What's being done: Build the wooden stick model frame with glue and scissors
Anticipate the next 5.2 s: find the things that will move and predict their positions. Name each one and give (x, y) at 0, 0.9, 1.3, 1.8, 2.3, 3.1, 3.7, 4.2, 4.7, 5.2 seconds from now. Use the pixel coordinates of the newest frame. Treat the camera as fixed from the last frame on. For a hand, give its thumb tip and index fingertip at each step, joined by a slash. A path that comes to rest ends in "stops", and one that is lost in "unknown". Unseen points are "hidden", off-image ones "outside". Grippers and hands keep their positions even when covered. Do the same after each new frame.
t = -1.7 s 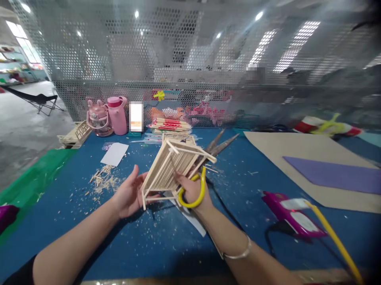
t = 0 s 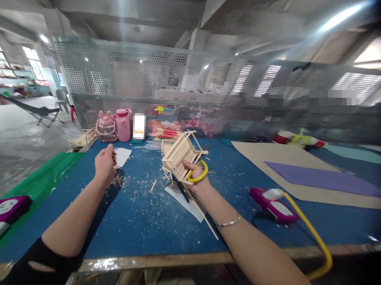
wooden stick model frame: (182, 157) (172, 165) (181, 157) (185, 155) (159, 160) (126, 144) (120, 149) (121, 146) (121, 146) (127, 148)
scissors with red and yellow handles: (197, 165) (194, 165) (199, 166) (202, 166) (179, 150) (167, 171) (161, 182) (161, 175) (161, 173) (163, 171)
left hand: (115, 144)/(114, 154) (162, 183)/(161, 189) (140, 162)/(137, 175) (131, 160)/(126, 154) (147, 158)/(163, 160) (147, 147)/(144, 144) (153, 150)/(149, 153) (150, 147)/(152, 156) (152, 153)/(151, 161) (156, 157)/(154, 162)
right hand: (181, 161)/(179, 158) (173, 166)/(172, 159) (182, 161)/(184, 153) (186, 159)/(187, 151) (166, 158)/(163, 152) (160, 167)/(159, 177) (150, 186)/(155, 190) (153, 186)/(158, 183) (155, 187)/(162, 177) (154, 186)/(163, 176)

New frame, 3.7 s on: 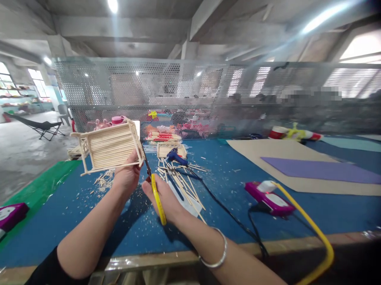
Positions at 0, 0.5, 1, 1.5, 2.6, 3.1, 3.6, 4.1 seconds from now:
wooden stick model frame: (110, 148) (111, 146) (111, 145) (116, 146) (118, 147) stops
scissors with red and yellow handles: (151, 179) (152, 172) (151, 170) stops
left hand: (142, 148)/(138, 151) (138, 146)/(140, 153) (141, 151)/(140, 159) (144, 154)/(143, 159) (141, 150)/(143, 155) unknown
right hand: (140, 183)/(147, 187) (144, 183)/(149, 181) (145, 183)/(153, 174) (144, 182)/(153, 173) (144, 184)/(152, 171) (145, 182)/(155, 170) (147, 178)/(157, 172) (144, 178)/(149, 171)

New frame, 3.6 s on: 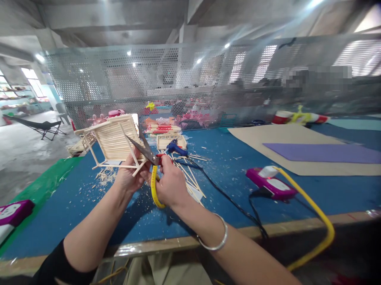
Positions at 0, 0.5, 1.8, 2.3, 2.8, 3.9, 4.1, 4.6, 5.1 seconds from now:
wooden stick model frame: (114, 141) (116, 141) hidden (119, 143) (115, 142) (133, 147) (134, 148) (125, 150) (121, 156)
scissors with red and yellow handles: (152, 159) (153, 161) (156, 162) (158, 162) (158, 161) (169, 159) (180, 154) (189, 160) (181, 166)
right hand: (146, 170)/(156, 164) (144, 170)/(149, 163) (147, 171)/(156, 165) (149, 175)/(156, 163) (148, 176)/(154, 163) (157, 166)/(156, 160) (163, 161)/(163, 159) (190, 167)/(197, 170) (192, 172)/(191, 174)

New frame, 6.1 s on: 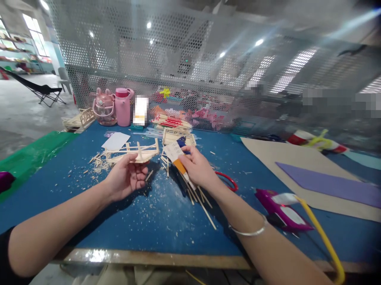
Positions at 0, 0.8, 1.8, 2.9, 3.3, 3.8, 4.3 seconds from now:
wooden stick model frame: (132, 154) (138, 155) (148, 157) (152, 147) stops
piece of sandpaper: (176, 156) (164, 149) (171, 155) (161, 166) (165, 161) (156, 165) (149, 168)
left hand: (138, 156)/(149, 163) (144, 162)/(146, 171) (151, 166)/(152, 154) (152, 162)/(150, 154) (151, 162)/(150, 153) (151, 162)/(151, 156) (150, 162)/(148, 159)
right hand: (180, 154)/(179, 151) (160, 162)/(159, 137) (166, 168)/(155, 149) (161, 170)/(150, 149) (163, 168)/(153, 147) (162, 169)/(153, 147) (159, 169)/(149, 148)

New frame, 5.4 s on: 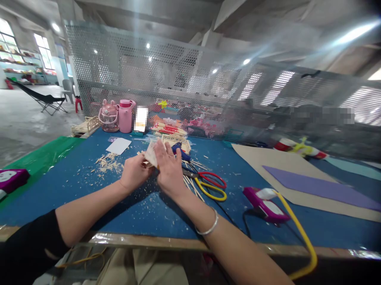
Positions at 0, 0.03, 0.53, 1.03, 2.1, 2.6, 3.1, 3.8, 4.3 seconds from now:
wooden stick model frame: (146, 161) (146, 161) (147, 161) (145, 159) hidden hidden (152, 146) (149, 156) (142, 155)
piece of sandpaper: (153, 154) (154, 153) (155, 154) (149, 151) (146, 147) (145, 147) (140, 151) (154, 144) (146, 145)
left hand: (151, 165)/(151, 162) (151, 165)/(151, 162) (151, 166)/(151, 162) (151, 161)/(151, 159) (149, 158)/(148, 156) (151, 157)/(149, 155) (151, 158)/(150, 154) (150, 159)/(150, 156) (148, 156)/(148, 150)
right hand: (160, 167)/(153, 144) (161, 167)/(154, 144) (157, 167)/(156, 147) (158, 162)/(147, 141) (154, 162)/(144, 141) (153, 160)/(147, 138) (154, 162)/(147, 139) (155, 163)/(149, 138) (154, 164)/(146, 139)

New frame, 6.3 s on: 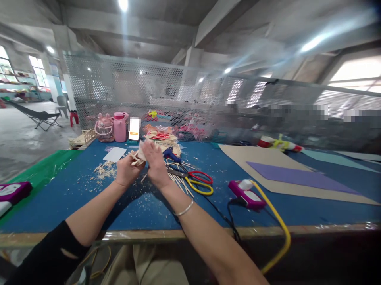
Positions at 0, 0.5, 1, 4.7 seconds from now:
wooden stick model frame: (137, 160) (137, 156) (139, 148) (132, 148)
piece of sandpaper: (144, 150) (142, 148) (132, 152) (150, 147)
left hand: (142, 159)/(140, 156) (143, 158)/(140, 155) (143, 160)/(140, 158) (136, 152)/(134, 151)
right hand: (147, 160)/(137, 146) (146, 162)/(133, 150) (145, 164)/(131, 152) (154, 153)/(146, 146)

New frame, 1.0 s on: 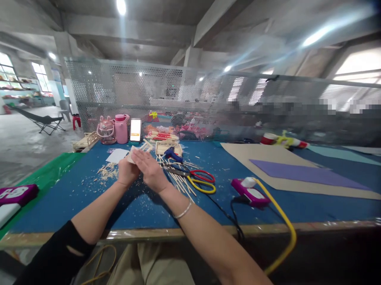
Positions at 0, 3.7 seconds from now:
piece of sandpaper: (134, 154) (151, 149)
left hand: (144, 162)/(142, 160) (138, 155)/(136, 153)
right hand: (147, 166)/(133, 155) (155, 155)/(147, 148)

